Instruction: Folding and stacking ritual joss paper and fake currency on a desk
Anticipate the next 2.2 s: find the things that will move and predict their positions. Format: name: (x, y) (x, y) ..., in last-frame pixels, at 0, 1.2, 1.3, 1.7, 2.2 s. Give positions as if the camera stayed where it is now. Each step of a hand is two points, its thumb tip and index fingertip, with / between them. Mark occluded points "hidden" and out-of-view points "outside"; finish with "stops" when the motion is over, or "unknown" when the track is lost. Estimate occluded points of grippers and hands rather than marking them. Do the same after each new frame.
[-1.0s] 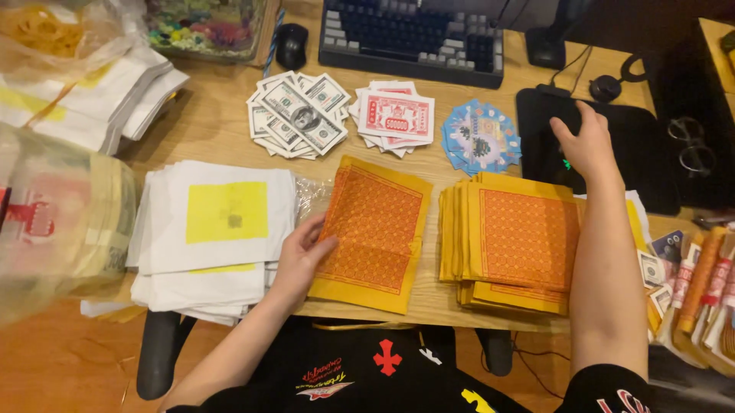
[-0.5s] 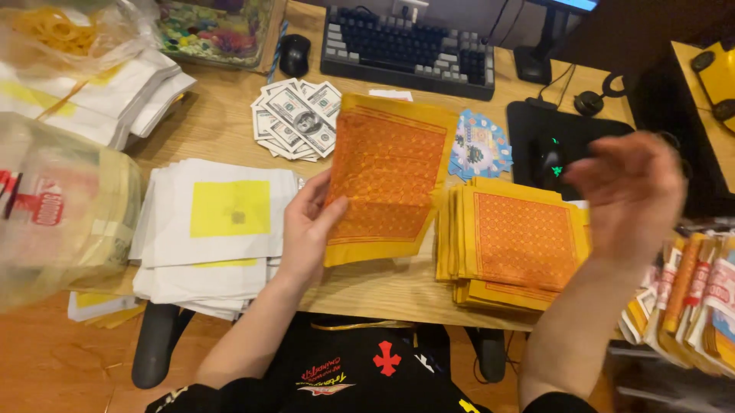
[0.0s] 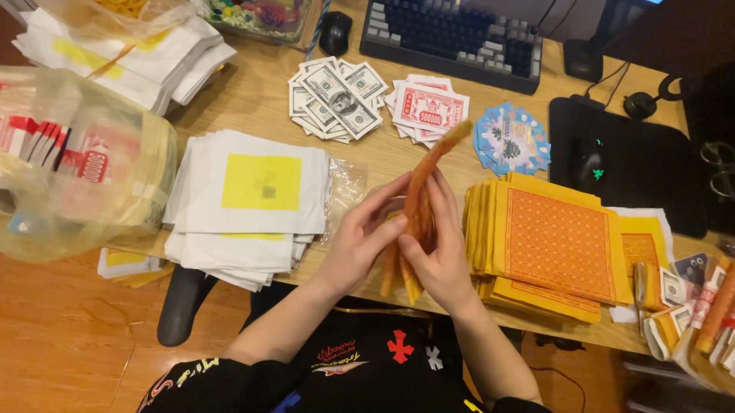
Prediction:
sheaf of orange and yellow joss paper: (419, 212) (432, 221) stops
left hand: (410, 222)/(409, 174) (427, 233)/(425, 177) (428, 234)/(424, 177) (424, 226)/(423, 178) (421, 220)/(426, 180)
right hand: (401, 233)/(428, 176) (400, 260)/(462, 184) (400, 259)/(461, 183) (410, 250)/(458, 182) (408, 240)/(446, 180)

